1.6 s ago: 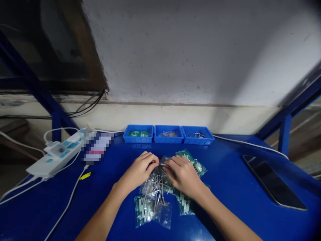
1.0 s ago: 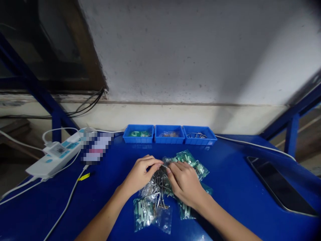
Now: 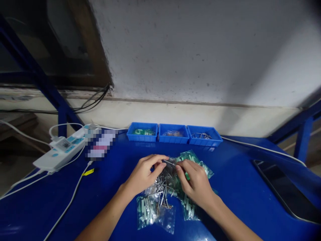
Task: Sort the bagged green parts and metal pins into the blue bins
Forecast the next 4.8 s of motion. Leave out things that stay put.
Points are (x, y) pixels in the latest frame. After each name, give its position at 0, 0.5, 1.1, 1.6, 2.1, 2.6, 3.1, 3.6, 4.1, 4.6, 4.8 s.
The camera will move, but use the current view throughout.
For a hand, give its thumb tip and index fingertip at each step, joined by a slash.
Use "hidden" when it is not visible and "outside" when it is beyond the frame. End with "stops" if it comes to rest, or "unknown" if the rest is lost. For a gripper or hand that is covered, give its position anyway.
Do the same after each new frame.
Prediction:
metal pin: (170, 163) (167, 165) (182, 163) (206, 152) hidden hidden hidden hidden hidden hidden hidden
left hand: (164, 163)/(169, 161) (159, 160)/(161, 165) (153, 164)/(162, 164) (157, 167)/(158, 168) (153, 163)/(153, 167) (163, 165)/(163, 167) (163, 163)/(162, 168) (163, 164)/(163, 168) (155, 167)/(155, 171) (155, 169)/(158, 171) (155, 170)/(157, 172)
right hand: (178, 166)/(176, 171) (173, 170)/(172, 173) (190, 162)/(184, 172) (215, 151)/(208, 162) (194, 151)/(194, 147) (174, 167)/(171, 167) (174, 170)/(172, 167) (176, 170)/(174, 170) (199, 145)/(202, 142) (171, 167)/(169, 164) (169, 169)/(167, 167)

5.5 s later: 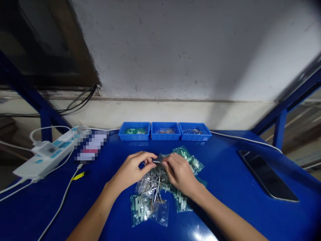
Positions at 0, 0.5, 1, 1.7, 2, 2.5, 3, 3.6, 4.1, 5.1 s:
metal pin: (157, 162) (158, 160) (162, 159) (153, 156) (161, 158) (160, 160) (164, 162) (163, 162) hidden hidden
left hand: (154, 163)/(156, 159) (155, 163)/(156, 161) (149, 159)/(153, 160) (147, 154)/(148, 156) (156, 157)/(157, 158) (158, 161)/(160, 162) (159, 162)/(161, 160) (158, 161)/(158, 166) (155, 160)/(158, 161) (153, 162)/(152, 166)
right hand: (165, 162)/(163, 165) (164, 164)/(162, 165) (172, 162)/(170, 165) (162, 168)/(159, 158) (168, 162)/(164, 159) (167, 161)/(167, 164) (171, 162)/(169, 167) (169, 164)/(166, 164) (181, 163)/(178, 165) (164, 165)/(161, 164)

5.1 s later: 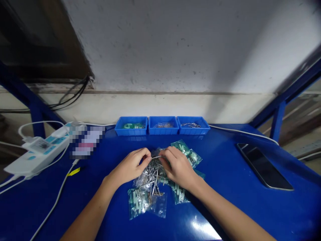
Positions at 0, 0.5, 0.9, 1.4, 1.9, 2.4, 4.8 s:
left hand: (150, 157)/(149, 162) (152, 156)/(151, 164) (154, 159)/(155, 161) (155, 158)/(157, 155) (156, 158)/(156, 158) (156, 157)/(156, 161) unknown

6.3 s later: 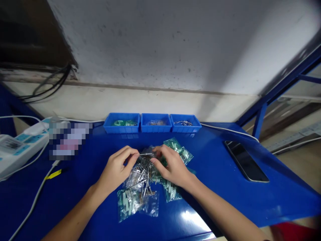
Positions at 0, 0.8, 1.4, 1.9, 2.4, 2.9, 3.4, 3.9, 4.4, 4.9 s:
left hand: (138, 155)/(140, 158) (133, 160)/(136, 162) (136, 158)/(137, 162) (141, 161)/(141, 161) (140, 159)/(140, 164) (139, 160)/(141, 161) (136, 163)/(136, 168) (136, 157)/(135, 162) (137, 159)/(137, 165) (139, 162)/(138, 167)
right hand: (154, 159)/(153, 155) (180, 135)/(181, 129) (154, 159)/(149, 154) (151, 161)/(150, 161) (150, 164)/(148, 162) (151, 163)/(152, 163) (170, 140)/(173, 133) (147, 162)/(147, 163) (147, 164)/(145, 162) (148, 165)/(145, 160)

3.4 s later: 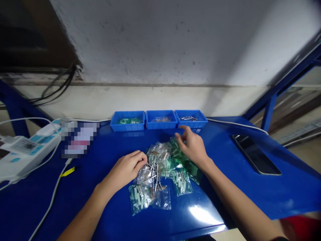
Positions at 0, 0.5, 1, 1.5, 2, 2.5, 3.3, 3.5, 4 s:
metal pin: hidden (150, 156) (152, 156) (154, 156) (247, 114) hidden hidden hidden hidden
left hand: (145, 160)/(145, 164) (145, 153)/(144, 158) (146, 155)/(146, 160) (148, 157)/(148, 162) (140, 158)/(142, 155) (142, 160)/(143, 160) (145, 157)/(149, 155) (149, 159)/(148, 158) (149, 159)/(151, 161)
right hand: (178, 135)/(180, 129) (156, 158)/(155, 158) (157, 160)/(154, 157) (157, 160)/(154, 155) (248, 125)/(255, 119) (193, 129)/(194, 126) (161, 158)/(158, 158) stops

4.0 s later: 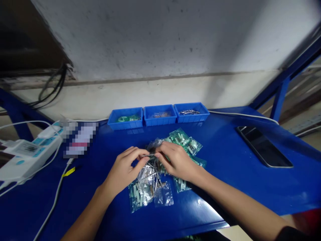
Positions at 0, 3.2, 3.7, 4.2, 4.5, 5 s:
metal pin: hidden (147, 166) (155, 146) (155, 148) (156, 150) (195, 106)
right hand: (157, 154)/(156, 156) (154, 166)/(153, 167) (165, 145)/(164, 151) (161, 151)/(159, 148) (161, 150)/(160, 151) (197, 110)/(202, 103)

